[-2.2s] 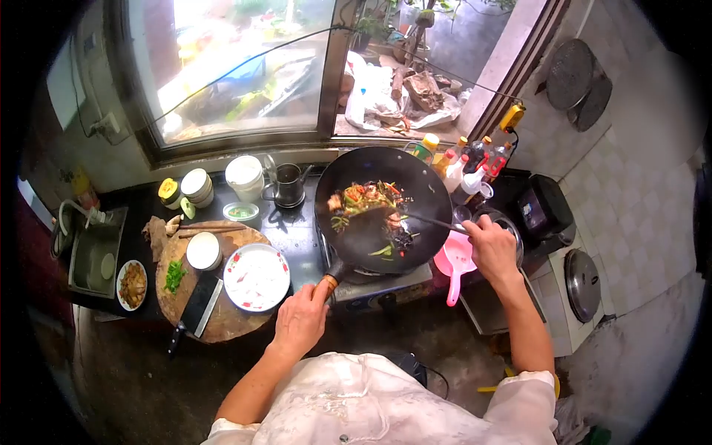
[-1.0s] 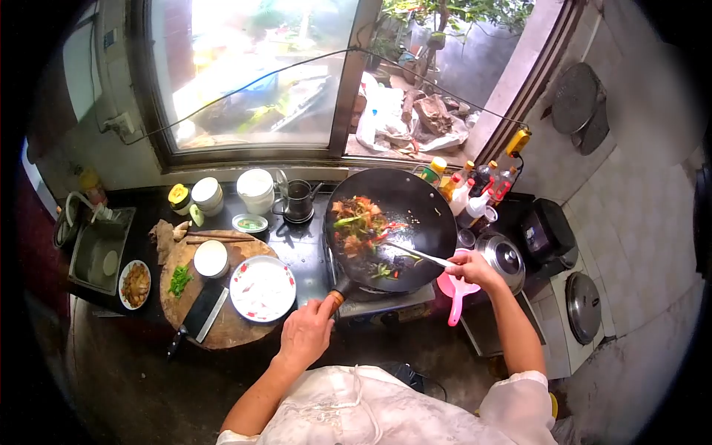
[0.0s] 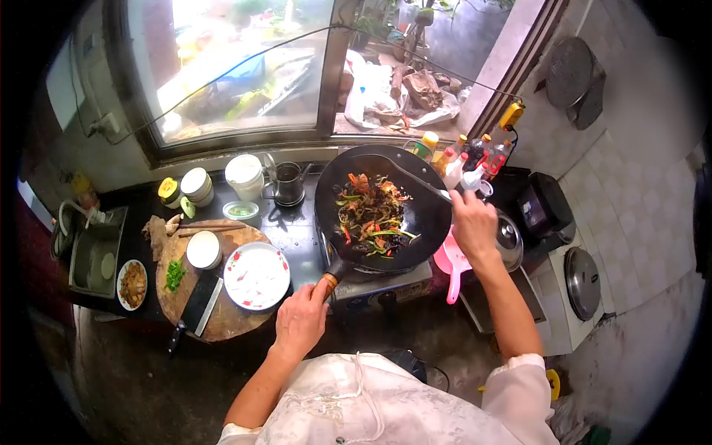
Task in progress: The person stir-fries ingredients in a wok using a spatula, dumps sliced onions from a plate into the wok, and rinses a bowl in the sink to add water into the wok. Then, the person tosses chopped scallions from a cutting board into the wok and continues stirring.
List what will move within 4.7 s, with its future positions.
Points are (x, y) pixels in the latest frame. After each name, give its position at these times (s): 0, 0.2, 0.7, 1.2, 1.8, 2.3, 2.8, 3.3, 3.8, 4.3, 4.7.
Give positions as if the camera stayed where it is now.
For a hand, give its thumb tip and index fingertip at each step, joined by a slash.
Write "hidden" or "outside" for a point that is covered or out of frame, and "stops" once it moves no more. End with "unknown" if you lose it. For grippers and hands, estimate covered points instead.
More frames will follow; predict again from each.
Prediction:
metal spatula: (423, 182) (399, 207) (421, 231) (419, 217) (416, 211) (410, 210) (402, 234) (436, 210) (432, 204) (426, 222) (395, 230)
left hand: (325, 308)/(325, 282) (325, 309)/(324, 282) (324, 308)/(324, 281) (324, 307)/(325, 281) (324, 307)/(323, 281) (325, 307)/(324, 281) (325, 308)/(324, 282) (326, 306)/(324, 281) (324, 309)/(323, 281) (324, 307)/(323, 282) (293, 296)/(292, 285)
right hand: (458, 211)/(453, 197) (458, 223)/(446, 212) (491, 251)/(476, 240) (478, 237)/(471, 225) (464, 237)/(465, 226) (447, 230)/(449, 220) (445, 241)/(445, 245) (471, 245)/(472, 227) (475, 239)/(473, 224) (494, 239)/(481, 230) (436, 276)/(429, 255)

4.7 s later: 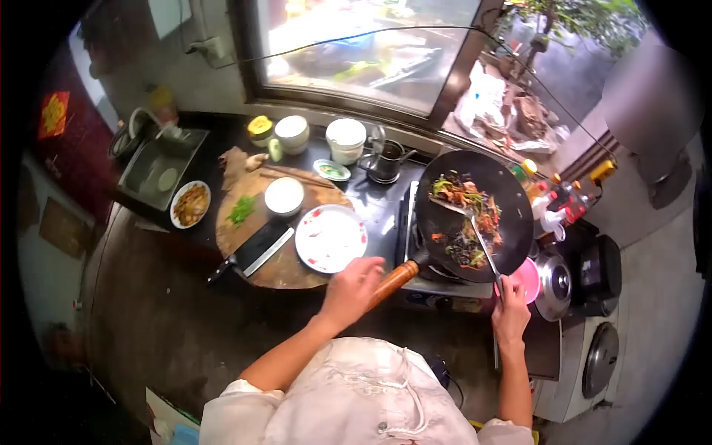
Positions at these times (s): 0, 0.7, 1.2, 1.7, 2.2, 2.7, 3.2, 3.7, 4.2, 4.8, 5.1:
metal spatula: (482, 243) (481, 255) (481, 255) (481, 255) (481, 255) (504, 259) (521, 227) (504, 228) (490, 248) (524, 244) (515, 235)
white plate with red flower pattern: (330, 238) (326, 231) (405, 186) (443, 181) (377, 190) (317, 239) stops
sliced onions: (330, 239) (327, 233) (397, 189) (459, 193) (457, 223) stops
left hand: (377, 273)/(379, 261) (305, 251)/(302, 241) (375, 211)/(368, 195) (417, 194)/(408, 180) (347, 214)/(338, 198) (300, 260)/(292, 254) (395, 293)/(398, 280) stops
right hand: (502, 299)/(505, 277) (456, 275)/(459, 255) (367, 201)/(371, 185) (472, 194)/(473, 180) (517, 229)/(517, 220) (530, 307)/(536, 292) (552, 273)/(558, 267) (532, 249)/(536, 247) (523, 263)/(524, 274) (552, 292)/(558, 279) (541, 270)/(547, 269)

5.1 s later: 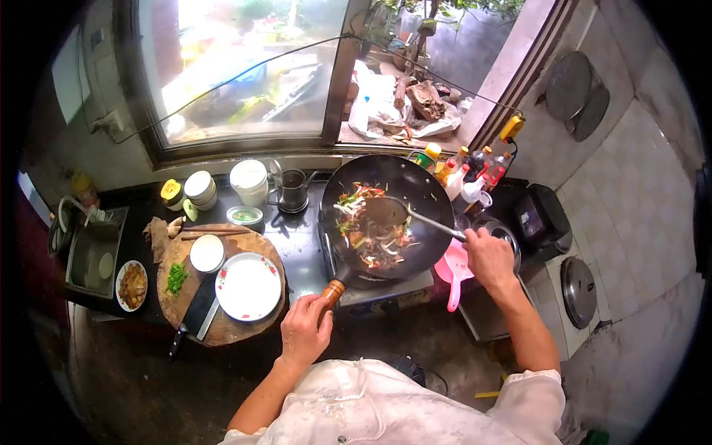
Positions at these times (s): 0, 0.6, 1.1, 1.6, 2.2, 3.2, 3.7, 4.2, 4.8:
metal spatula: (427, 221) (433, 237) (389, 270) (347, 212) (357, 203) (349, 220) (382, 198) (400, 188) (403, 223)
left hand: (327, 314)/(325, 303) (328, 314)/(325, 301) (393, 284)/(404, 297) (304, 207)/(300, 202) (325, 178)/(319, 177) (313, 201)/(319, 198) (325, 207)/(348, 198) (364, 170)/(367, 174) (343, 219)/(363, 211)
right hand: (466, 245)/(472, 241) (502, 254)/(490, 241) (403, 299)/(401, 277) (439, 293)/(433, 282) (450, 303)/(443, 298) (442, 306)/(435, 300) (437, 304)/(430, 299) (442, 310)/(435, 304) (431, 312)/(422, 307)

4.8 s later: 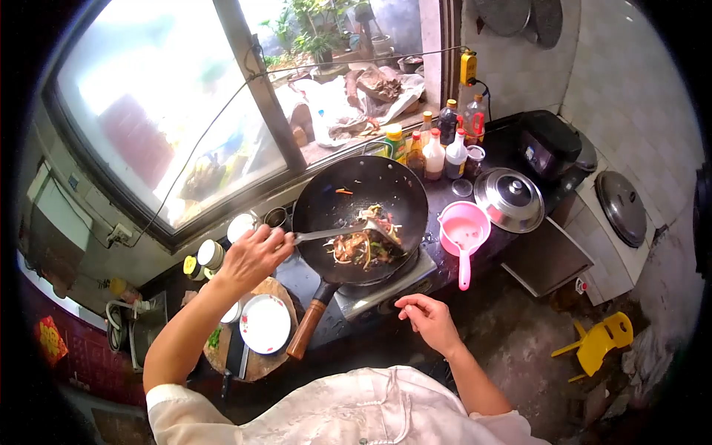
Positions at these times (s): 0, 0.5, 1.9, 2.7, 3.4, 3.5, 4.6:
metal spatula: (332, 233) (312, 243) (311, 251) (330, 251) (314, 246) (299, 241) (301, 195)
left hand: (277, 250)/(288, 238) (270, 269)/(278, 253) (276, 257)/(263, 255) (283, 288)/(293, 264) (260, 278)/(283, 259) (240, 280)/(256, 258) (268, 209)/(260, 204)
right hand: (408, 308)/(399, 305) (396, 310)/(387, 306) (419, 311)/(410, 307) (410, 307)/(402, 305) (425, 305)/(415, 303) (426, 305)/(417, 304) (432, 304)/(423, 301)

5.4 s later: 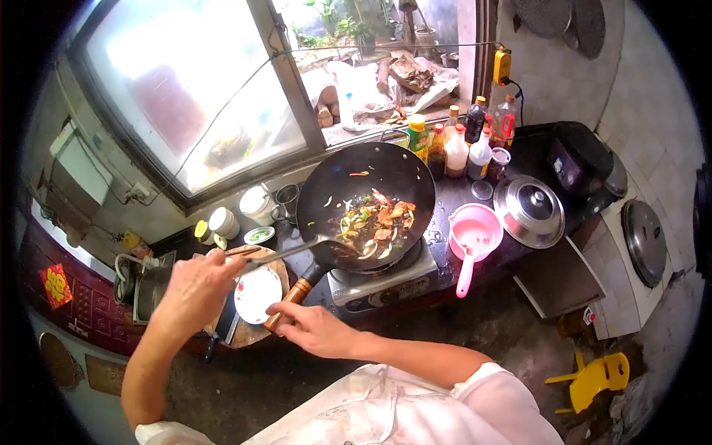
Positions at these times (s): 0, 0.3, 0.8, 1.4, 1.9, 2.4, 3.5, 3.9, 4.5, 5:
metal spatula: (289, 251) (314, 226) (315, 202) (326, 212) (346, 229) (312, 218) (300, 209) (336, 226) (372, 235) (376, 223)
left hand: (229, 284)/(236, 268) (271, 257)/(282, 240) (271, 231)/(276, 215) (299, 237)/(290, 230) (322, 248)/(314, 256) (262, 256)/(266, 236) (233, 236)/(248, 218) (312, 273)/(317, 247) (302, 311)/(286, 285) (300, 312)/(288, 287)
right hand: (282, 329)/(273, 314) (293, 312)/(290, 288) (312, 320)/(305, 312) (330, 312)/(322, 308) (332, 310)/(324, 307) (324, 312)/(315, 310) (330, 320)/(322, 317) (338, 293)/(326, 289) (421, 258)/(413, 240) (428, 234)/(429, 231)

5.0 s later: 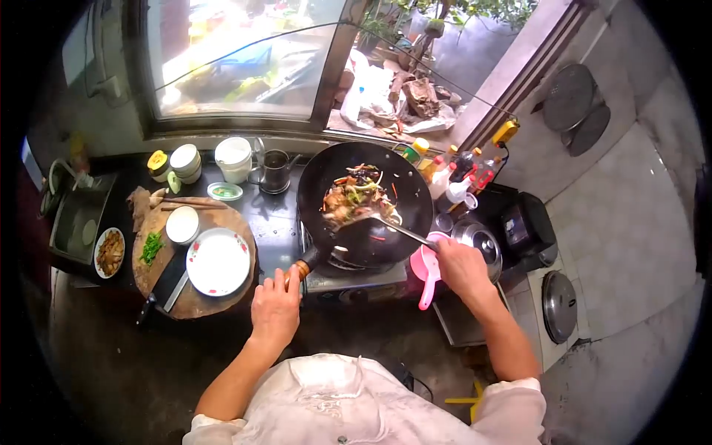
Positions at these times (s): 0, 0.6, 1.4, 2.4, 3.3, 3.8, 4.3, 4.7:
metal spatula: (398, 229) (401, 204) (417, 213) (410, 206) (412, 214) (438, 189) (420, 172) (434, 184)
right hand: (444, 253)/(444, 251) (436, 211)/(442, 207) (454, 209)/(463, 212) (452, 235)/(450, 224) (491, 225)/(476, 215) (488, 214)/(485, 207) (457, 178)/(455, 174) (472, 194)/(472, 183)

